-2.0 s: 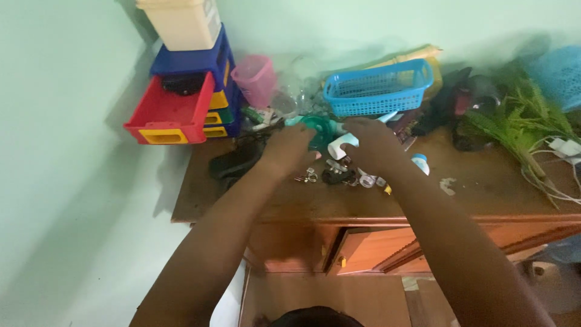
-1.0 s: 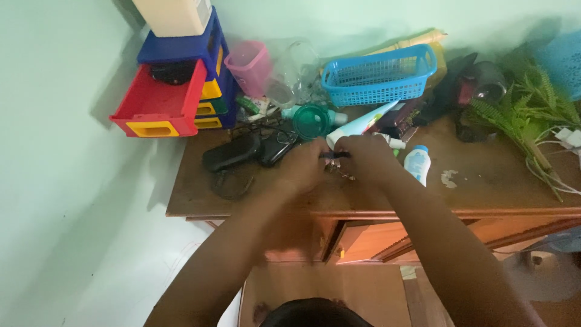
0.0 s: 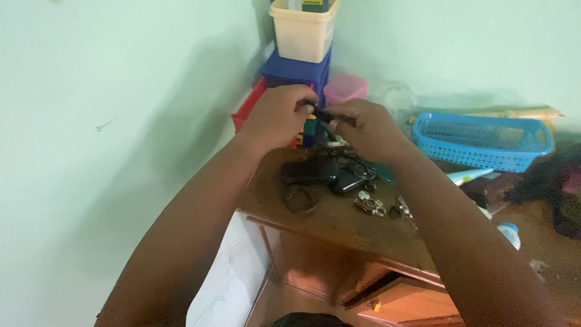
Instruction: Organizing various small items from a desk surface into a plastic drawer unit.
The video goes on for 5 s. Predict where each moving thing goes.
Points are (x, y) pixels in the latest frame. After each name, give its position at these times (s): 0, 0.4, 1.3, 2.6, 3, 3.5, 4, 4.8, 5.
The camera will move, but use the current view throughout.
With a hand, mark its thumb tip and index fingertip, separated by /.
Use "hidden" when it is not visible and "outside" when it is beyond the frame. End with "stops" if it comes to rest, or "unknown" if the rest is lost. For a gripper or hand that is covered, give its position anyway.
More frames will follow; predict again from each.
small black hair clip: (323, 115) (274, 101) hidden hidden hidden hidden hidden hidden hidden
left hand: (312, 109)/(315, 100) (266, 101)/(271, 91) (260, 119)/(265, 126) (368, 150)/(371, 124) (404, 196)/(405, 176) (387, 200)/(394, 185) (375, 187)/(378, 185) (363, 177)/(367, 174) (353, 181)/(355, 174)
right hand: (334, 126)/(326, 110) (290, 112)/(286, 99) (282, 127)/(279, 125) (376, 155)/(382, 127) (424, 191)/(429, 170) (428, 205)/(430, 190) (454, 198)/(448, 181) (465, 198)/(463, 184) (450, 194)/(450, 181)

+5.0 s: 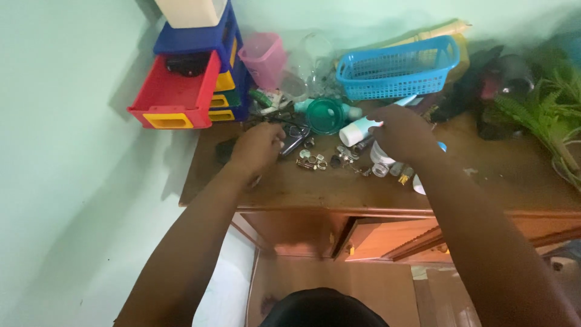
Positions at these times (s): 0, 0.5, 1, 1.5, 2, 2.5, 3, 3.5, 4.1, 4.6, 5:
flat silver metal clip: (348, 154) (348, 154) (348, 154) (348, 154) (340, 157) (332, 160) (345, 130) (256, 82) (157, 86) (160, 106) (160, 105)
round green plastic lid: (325, 115) (325, 115) (321, 119) (320, 136) stops
light blue tube with white cap: (369, 124) (369, 124) (366, 122) (369, 119) (382, 112) stops
left hand: (280, 145)/(281, 138) (296, 174)/(299, 162) (299, 173)/(300, 159) (299, 173)/(299, 158) (296, 174)/(297, 156) (296, 176)/(297, 158) (288, 139)/(286, 130) (231, 90)/(225, 80) (142, 107)/(136, 110) (131, 111)/(137, 117) (133, 104)/(135, 113)
right hand: (372, 131)/(370, 118) (360, 143)/(350, 128) (349, 147)/(346, 119) (360, 128)/(356, 110) (342, 155)/(342, 151) (339, 151)/(332, 140) (346, 128)/(332, 126) (247, 78)/(241, 59) (147, 73)/(143, 68) (155, 100)/(152, 95) (158, 90)/(151, 88)

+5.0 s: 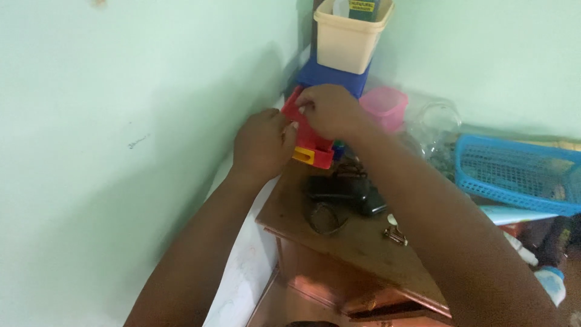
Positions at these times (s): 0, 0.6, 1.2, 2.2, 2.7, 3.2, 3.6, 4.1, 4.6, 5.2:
shiny metal nail clipper: (393, 237) (393, 237) (393, 237) (397, 236) (415, 219) (436, 169) (389, 120) (317, 116) hidden hidden
left hand: (293, 125)/(287, 130) (393, 159)/(402, 139) (427, 215)/(433, 191) (390, 233)/(403, 233) (394, 234)/(401, 225) (422, 212)/(425, 201) (371, 133)/(371, 130) (300, 139)/(285, 147) (296, 134)/(285, 144) (327, 132)/(321, 115)
right hand: (306, 112)/(299, 107) (403, 149)/(403, 122) (461, 210)/(462, 185) (410, 253)/(409, 242) (438, 236)/(433, 225) (453, 188)/(453, 174) (405, 135)/(406, 122) (325, 120)/(325, 111) (309, 106)/(301, 106) (345, 108)/(341, 98)

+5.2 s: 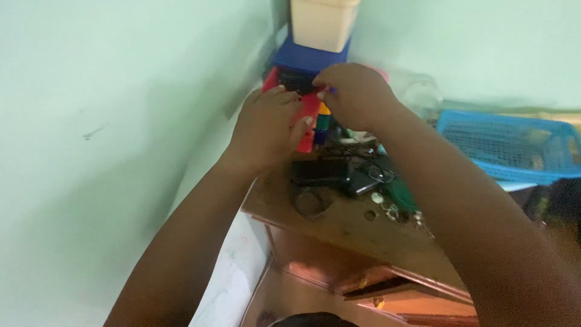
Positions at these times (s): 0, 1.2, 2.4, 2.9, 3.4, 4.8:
pearl hair pin: (418, 219) (418, 219) (440, 208) (419, 146) (320, 100) (304, 112)
left hand: (307, 121)/(299, 103) (440, 218)/(444, 203) (452, 217)/(444, 202) (421, 159)/(419, 141) (311, 103)/(305, 99) (408, 178)/(404, 162)
right hand: (324, 95)/(319, 84) (462, 216)/(462, 204) (467, 215)/(466, 210) (441, 154)/(441, 153) (333, 100)/(335, 97) (430, 183)/(431, 163)

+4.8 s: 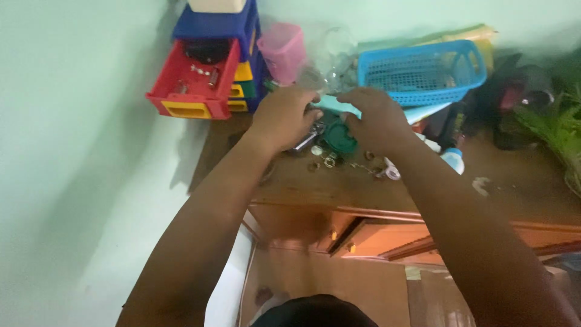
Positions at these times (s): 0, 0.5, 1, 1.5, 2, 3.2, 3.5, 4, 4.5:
round green plastic lid: (340, 136) (340, 136) (359, 140) (473, 139) (502, 177) (496, 177) stops
small metal ring ornament: (379, 174) (379, 174) (379, 174) (379, 174) (379, 174) (379, 174) (383, 175) (375, 152) (364, 121)
left hand: (320, 115)/(315, 102) (331, 160)/(326, 153) (348, 162)/(345, 151) (454, 183)/(463, 148) (483, 213)/(498, 184) (366, 157)/(366, 152) (382, 182)/(391, 165) (380, 166)/(379, 164) (362, 123)/(353, 115)
right hand: (345, 116)/(341, 97) (360, 160)/(357, 140) (381, 151)/(378, 142) (488, 170)/(490, 160) (517, 209)/(514, 192) (403, 162)/(403, 148) (401, 170)/(396, 158) (424, 156)/(419, 144) (368, 126)/(363, 109)

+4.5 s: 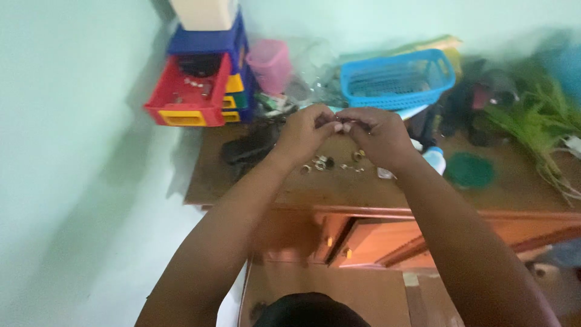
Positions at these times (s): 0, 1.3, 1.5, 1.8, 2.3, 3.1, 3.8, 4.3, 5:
small metal ring ornament: (340, 123) (192, 81) hidden hidden hidden hidden hidden hidden hidden
thin beaded chain bracelet: (352, 168) (352, 168) (352, 168) (352, 168) (352, 168) (352, 168) (354, 181) (341, 110) (194, 81)
left hand: (340, 127)/(332, 121) (189, 89)/(199, 86) (189, 97)/(202, 88) (190, 88)/(197, 78) (260, 85)/(260, 74) (335, 156)/(334, 148) (340, 170)/(348, 158) (325, 111)/(325, 104) (165, 74)/(170, 72)
right hand: (345, 128)/(339, 114) (200, 80)/(200, 77) (211, 82)/(213, 74) (213, 75)/(214, 72) (271, 90)/(266, 71) (358, 152)/(355, 135) (365, 180)/(364, 174) (353, 106)/(355, 101) (200, 74)/(205, 70)

